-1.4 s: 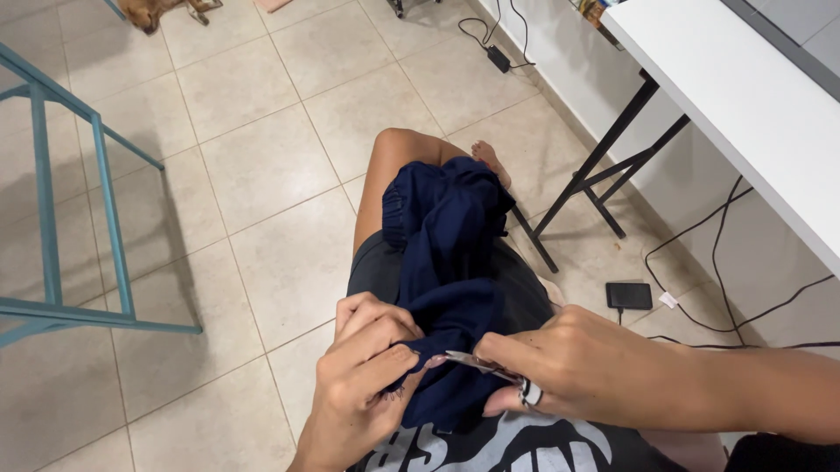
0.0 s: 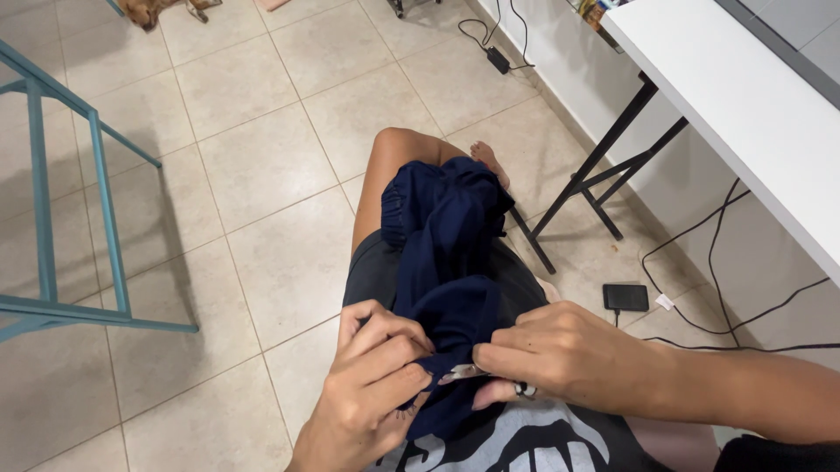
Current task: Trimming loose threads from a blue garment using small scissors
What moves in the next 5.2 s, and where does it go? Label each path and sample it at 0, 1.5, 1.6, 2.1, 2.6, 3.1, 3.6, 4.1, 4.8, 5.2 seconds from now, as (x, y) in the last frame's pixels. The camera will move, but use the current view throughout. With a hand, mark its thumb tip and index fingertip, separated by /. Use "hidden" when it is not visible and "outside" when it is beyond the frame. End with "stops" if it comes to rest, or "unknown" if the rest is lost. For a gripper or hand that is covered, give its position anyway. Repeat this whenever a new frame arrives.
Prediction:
navy blue garment: (444, 269) (441, 269) (442, 269) (449, 232) (445, 279) (440, 263) (432, 286) (463, 283) (437, 250) (429, 211)
small metal scissors: (488, 375) (489, 376) (487, 375) (478, 300) (528, 279) (515, 348) (575, 336) (637, 367) (534, 239) (573, 248)
left hand: (432, 367)/(426, 386) (432, 355)/(432, 380) (434, 354)/(433, 376) (457, 379)/(415, 383) (401, 335)/(400, 343) (435, 356)/(421, 346) (510, 461)/(489, 428) (416, 212)/(434, 215) (413, 154)/(404, 141) (510, 261)/(489, 250)
right hand: (468, 395)/(504, 372) (471, 414)/(515, 375) (466, 393)/(519, 374) (465, 366)/(398, 283) (478, 286)/(491, 277) (477, 360)/(478, 336) (535, 321)/(541, 314) (622, 373)/(587, 353) (500, 235)/(506, 236) (522, 251)/(530, 249)

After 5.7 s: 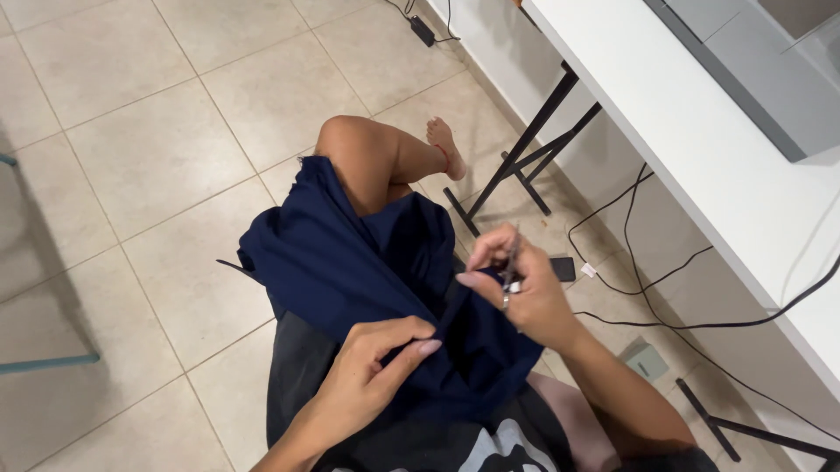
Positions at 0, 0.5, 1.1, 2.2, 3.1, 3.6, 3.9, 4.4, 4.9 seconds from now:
navy blue garment: (374, 275) (356, 276) (356, 268) (361, 267) stops
small metal scissors: (509, 270) (514, 414) (446, 366) (494, 320) (450, 359) stops
left hand: (435, 341)/(439, 347) (408, 336)/(409, 354) (414, 346)/(424, 367) (437, 348)/(417, 339) (405, 334)/(414, 335) (411, 338)/(416, 345) (410, 342)/(417, 347) (411, 345)/(416, 352) (414, 348)/(421, 346)
right hand: (461, 276)/(474, 266) outside/(460, 402) (410, 426)/(450, 380) (440, 336)/(446, 334) (420, 420)/(440, 368) (416, 416)/(452, 367) (418, 403)/(455, 366) (418, 405)/(456, 366) (424, 408)/(453, 371)

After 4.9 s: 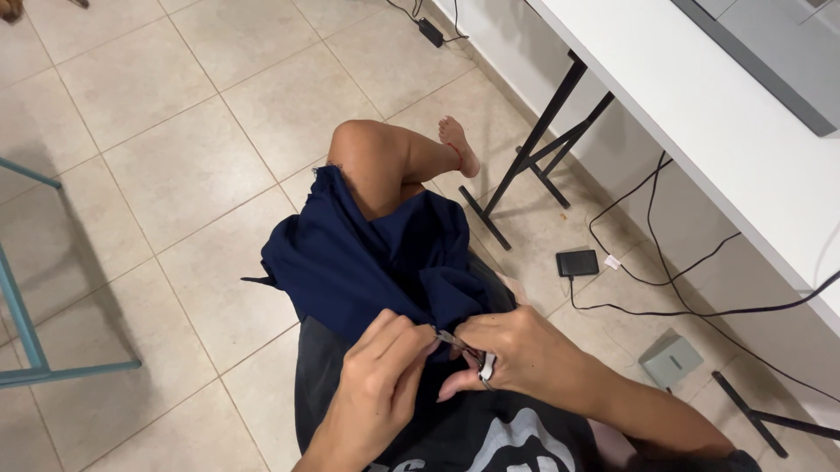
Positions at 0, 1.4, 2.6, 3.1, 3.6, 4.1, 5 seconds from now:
navy blue garment: (375, 266) (485, 328) (410, 259) (369, 255) (353, 282) (356, 284) (370, 283)
small metal scissors: (469, 351) (772, 375) (468, 293) (335, 317) (318, 382) (378, 343) (407, 313)
left hand: (427, 342)/(433, 339) (492, 361)/(487, 304) (325, 191)/(318, 171) (323, 387)/(261, 369) (301, 391)/(286, 367) (317, 388)/(326, 394) (366, 415)/(374, 407)
right hand: (441, 401)/(468, 364) (817, 396)/(671, 358) (423, 302)/(427, 293) (302, 354)/(316, 343) (283, 383)/(295, 370) (333, 367)/(340, 358) (358, 350)/(359, 326)

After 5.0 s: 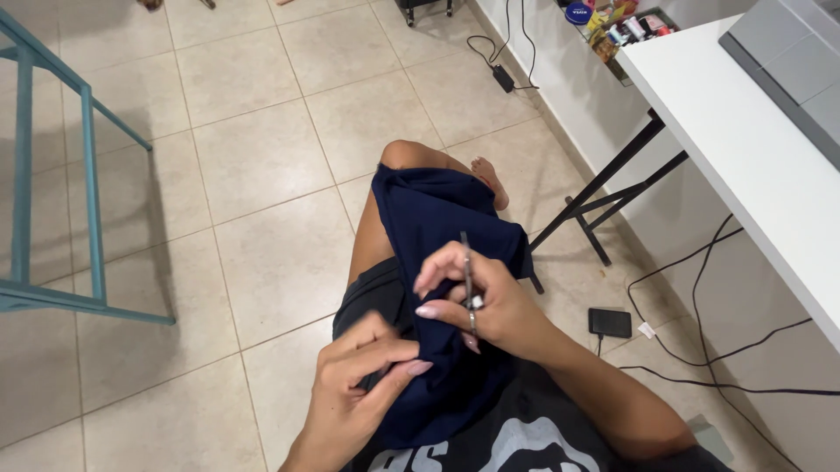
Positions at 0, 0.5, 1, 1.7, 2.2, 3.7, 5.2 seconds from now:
navy blue garment: (446, 249) (441, 273) (445, 274) (447, 273) (453, 273) (448, 263) (455, 264)
small metal scissors: (469, 286) (533, 371) (458, 383) (459, 379) (463, 385) (500, 331) (471, 384)
right hand: (420, 308)/(424, 289) (474, 418)/(474, 310) (431, 445)/(452, 376) (426, 419)/(472, 384) (434, 437)/(468, 386) (445, 344)/(461, 335) (444, 456)/(460, 403)

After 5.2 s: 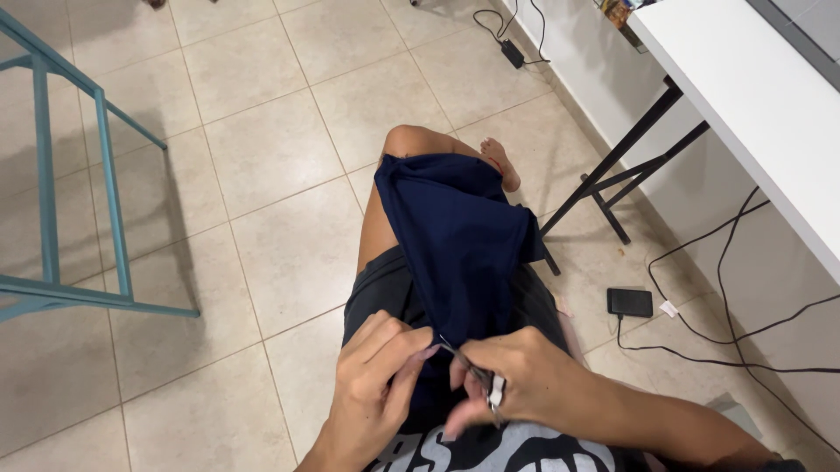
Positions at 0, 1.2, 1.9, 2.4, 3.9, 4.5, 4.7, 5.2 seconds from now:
small metal scissors: (476, 371) (505, 313) (482, 292) (471, 362) (476, 364) (478, 368) (480, 371) (512, 353)
left hand: (423, 342)/(433, 342) (416, 334)/(422, 336) (433, 334)/(445, 336) (425, 332)/(435, 330) (428, 333)/(441, 333) (427, 336)/(441, 342) (434, 357)/(443, 359) (432, 343)/(444, 350)
right hand: (450, 443)/(465, 390) (456, 337)/(462, 330) (440, 308)/(441, 293) (441, 411)/(453, 360) (447, 428)/(467, 382) (445, 418)/(473, 378) (449, 421)/(467, 380) (477, 422)/(473, 375)

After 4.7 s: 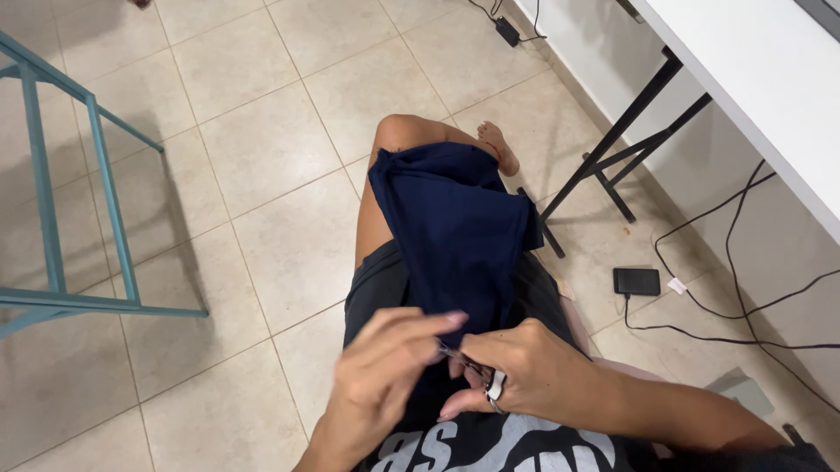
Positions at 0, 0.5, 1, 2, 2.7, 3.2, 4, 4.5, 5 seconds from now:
small metal scissors: (476, 367) (505, 350) (516, 312) (510, 368) (478, 361) (476, 365) (503, 361) (517, 307) (510, 297)
left hand: (424, 359)/(435, 359) (423, 343)/(436, 350) (425, 336)/(434, 337) (424, 333)/(428, 330) (425, 338)/(438, 344) (423, 336)/(438, 341) (430, 340)/(440, 334) (418, 330)/(427, 334) (433, 331)/(438, 334)
right hand: (446, 419)/(464, 377) (471, 423)/(466, 374) (461, 326)/(485, 323) (461, 421)/(465, 353) (452, 430)/(447, 367) (447, 431)/(466, 377) (469, 404)/(480, 367) (467, 317)/(482, 314) (465, 315)/(471, 305)

